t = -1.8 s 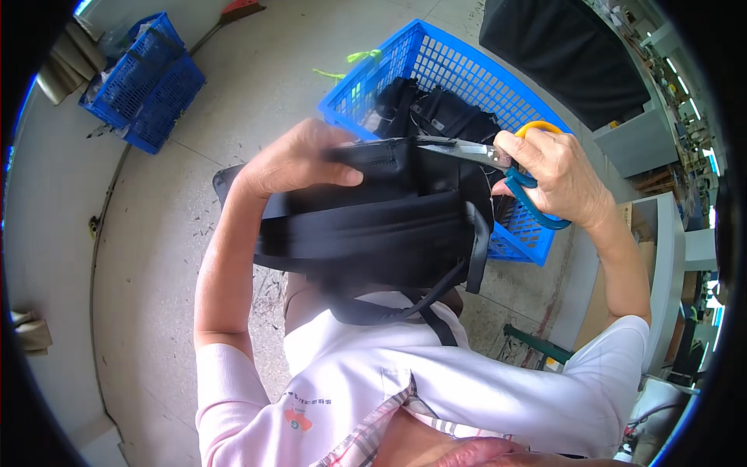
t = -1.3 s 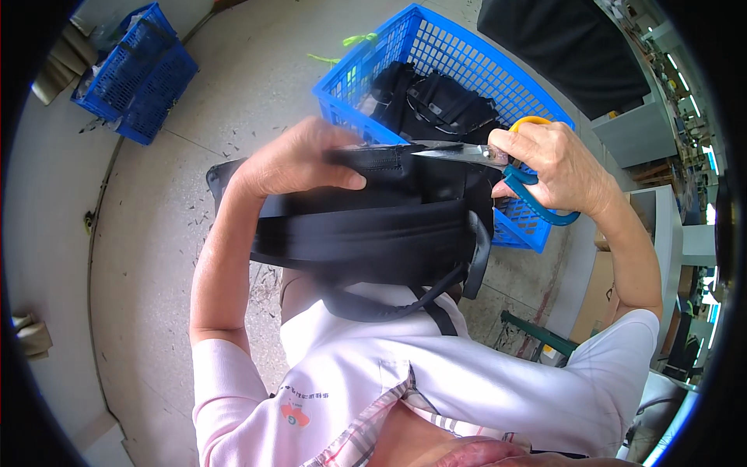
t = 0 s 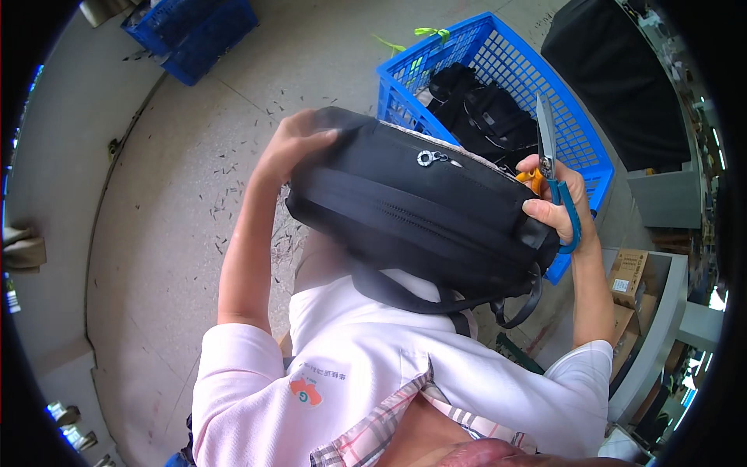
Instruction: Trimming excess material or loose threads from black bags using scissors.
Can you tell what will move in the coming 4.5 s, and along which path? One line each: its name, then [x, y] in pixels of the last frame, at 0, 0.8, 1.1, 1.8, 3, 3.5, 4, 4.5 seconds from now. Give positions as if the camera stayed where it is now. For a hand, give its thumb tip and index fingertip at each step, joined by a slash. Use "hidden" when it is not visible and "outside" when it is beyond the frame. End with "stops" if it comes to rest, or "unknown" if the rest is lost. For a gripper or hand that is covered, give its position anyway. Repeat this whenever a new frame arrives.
scissors with teal and yellow handles: [549, 170] [549, 183] [545, 182] [523, 176] [487, 160] [481, 158] [463, 151] [441, 150]
black backpack: [414, 210] [419, 203] [416, 205] [410, 208] [404, 211] [402, 210] [402, 213] [395, 213]
left hand: [331, 131]/[328, 115] [296, 126]/[292, 108] [292, 133]/[286, 114] [283, 145]/[277, 121] [279, 155]/[273, 129] [275, 158]/[271, 132] [277, 159]/[273, 135] [279, 164]/[273, 140]
right hand: [528, 208]/[523, 170] [542, 242]/[556, 180] [539, 225]/[553, 181] [513, 220]/[526, 172] [487, 205]/[495, 156] [481, 211]/[485, 148] [462, 196]/[469, 142] [445, 191]/[444, 138]

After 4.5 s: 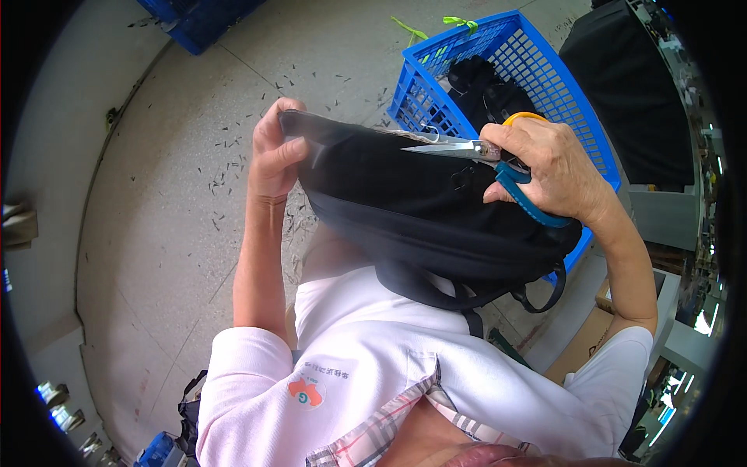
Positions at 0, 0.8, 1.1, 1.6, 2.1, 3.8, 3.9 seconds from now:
scissors with teal and yellow handles: [487, 151] [485, 146] [457, 144] [450, 146] [449, 151] [685, 148] [686, 150]
black backpack: [430, 210] [424, 213] [425, 213] [421, 214] [418, 216] [530, 126] [532, 140]
left hand: [307, 144]/[299, 116] [291, 160]/[285, 126] [299, 157]/[292, 124] [297, 159]/[291, 128] [301, 161]/[297, 133] [332, 174]/[328, 153] [337, 164]/[322, 133]
right hand: [486, 195]/[492, 139] [483, 199]/[487, 140] [462, 195]/[461, 137] [450, 198]/[448, 138] [446, 197]/[447, 143] [654, 157]/[647, 119] [647, 157]/[641, 112]

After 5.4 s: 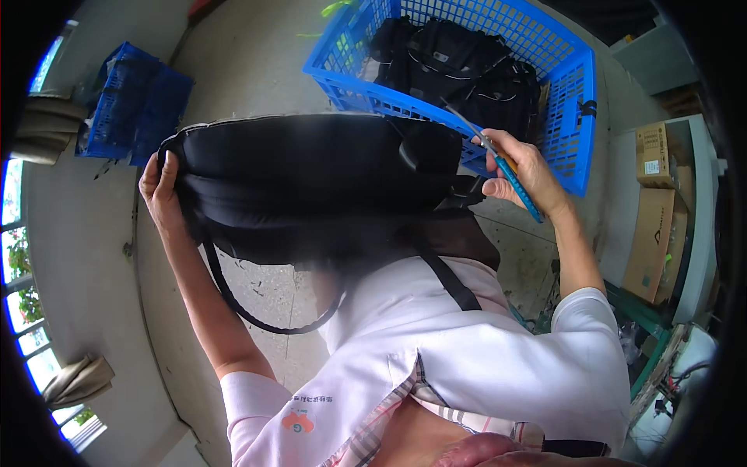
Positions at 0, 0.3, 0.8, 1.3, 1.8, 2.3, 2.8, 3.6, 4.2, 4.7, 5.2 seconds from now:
scissors with teal and yellow handles: [490, 149] [498, 150] [491, 132] [429, 100] [388, 106] [367, 109] [357, 117] [292, 20] [40, 253] outside [203, 141]
black backpack: [317, 189] [310, 185] [308, 188] [329, 177] [326, 180] [323, 176] [330, 175] [304, 119] [165, 304] outside outside
left hand: [172, 151]/[176, 153] [156, 164]/[161, 160] [151, 170]/[157, 165] [173, 148]/[179, 151] [165, 170]/[168, 165] [167, 172]/[170, 167] [172, 170]/[181, 165] [173, 224]/[160, 224] [200, 456]/[185, 447] unknown
right hand: [475, 192]/[479, 137] [485, 190]/[484, 129] [490, 173]/[476, 123] [431, 163]/[424, 92] [398, 166]/[387, 105] [380, 169]/[367, 104] [364, 172]/[354, 113] [304, 62]/[289, 35] [80, 258]/[68, 275] outside [220, 164]/[204, 165]

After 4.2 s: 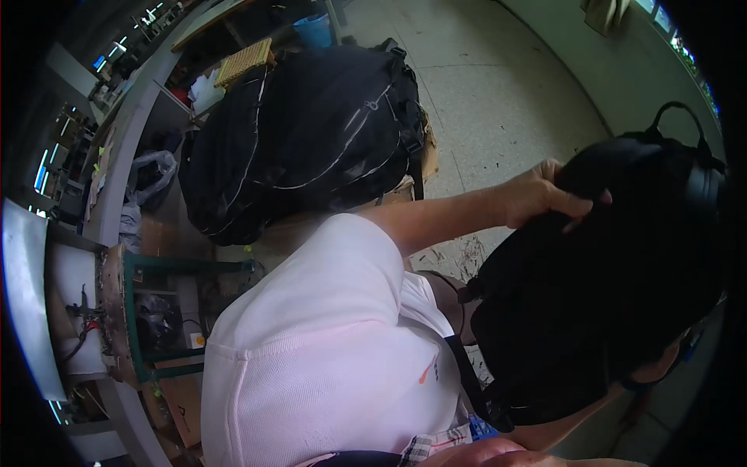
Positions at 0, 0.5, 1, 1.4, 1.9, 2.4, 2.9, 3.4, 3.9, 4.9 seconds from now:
scissors with teal and yellow handles: [686, 346] [499, 57] [581, 396] [549, 411] [518, 425] outside outside outside outside outside
black backpack: [601, 274] [301, 110] [309, 125] [406, 93] stops
black backpack: outside outside outside outside outside outside outside outside [463, 434] [480, 377]
left hand: [584, 216]/[596, 204] outside [283, 37]/[279, 52] [225, 104]/[208, 116] [236, 94]/[230, 96] [570, 249]/[590, 249] [474, 346]/[481, 350] [492, 366]/[496, 373] outside [527, 386]/[546, 381]
right hand: [657, 346]/[674, 318] [466, 87]/[472, 54] [569, 386]/[581, 375] [544, 401]/[554, 396] [512, 407]/[525, 406] [406, 460]/[403, 464] [397, 464]/outside outside outside [457, 463]/[472, 465]

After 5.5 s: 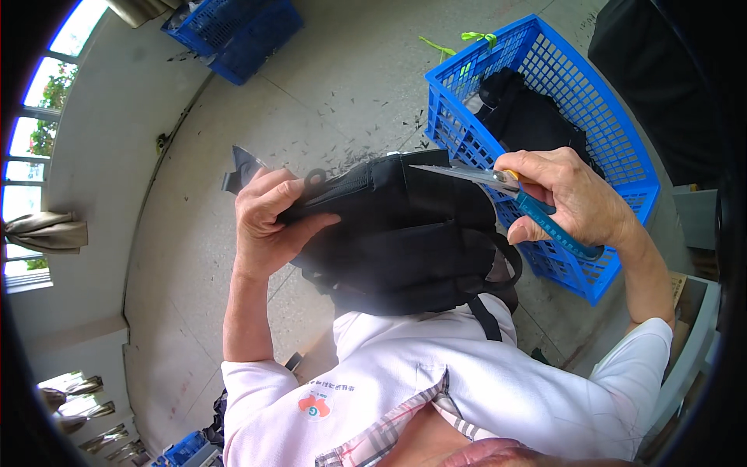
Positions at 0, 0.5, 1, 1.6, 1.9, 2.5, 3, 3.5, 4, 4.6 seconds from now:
scissors with teal and yellow handles: [507, 183] [504, 191] [495, 189] [477, 195] [491, 197] [467, 158] [488, 170] [459, 164] [442, 182] [433, 198]
black backpack: [397, 239] [397, 249] [395, 251] [400, 259] [403, 260] [364, 235] [383, 235] [385, 246] [375, 254] [379, 258]
left hand: [335, 223]/[317, 192] [331, 235]/[317, 209] [330, 245]/[319, 219] [336, 256]/[321, 231] [336, 260]/[320, 228] [243, 225]/[228, 201] [240, 214]/[220, 201] [238, 239]/[213, 226] [236, 248]/[212, 240] [239, 259]/[215, 253]
right hand: [504, 251]/[507, 180] [496, 258]/[504, 184] [487, 263]/[496, 183] [484, 262]/[486, 188] [497, 264]/[503, 192] [455, 208]/[436, 166] [488, 241]/[481, 162] [478, 229]/[462, 145] [454, 237]/[449, 171] [454, 251]/[438, 187]

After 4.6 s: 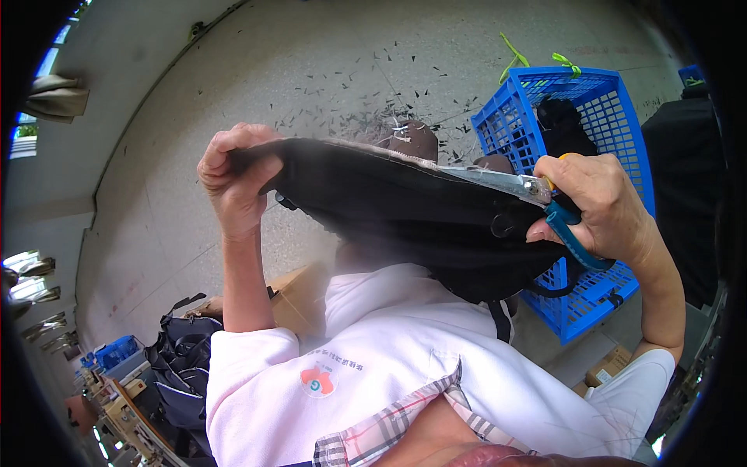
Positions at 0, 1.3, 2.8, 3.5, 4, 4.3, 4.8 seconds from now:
scissors with teal and yellow handles: [535, 189] [495, 181] [436, 159] [446, 157] [537, 100] [514, 83] [490, 97]
black backpack: [420, 219] [400, 226] [403, 229] [412, 232] [345, 37] [350, 70] [316, 118]
left hand: [281, 163]/[256, 145] [291, 191]/[266, 171] [378, 197]/[323, 133] [385, 192]/[342, 134] [193, 168]/[189, 135] [271, 197]/[261, 148] [128, 68]/[143, 42]
right hand: [532, 247]/[544, 181] [489, 259]/[504, 166] [445, 251]/[441, 146] [448, 227]/[453, 150] [530, 117]/[513, 84] [477, 95]/[485, 69] [480, 117]/[466, 115]

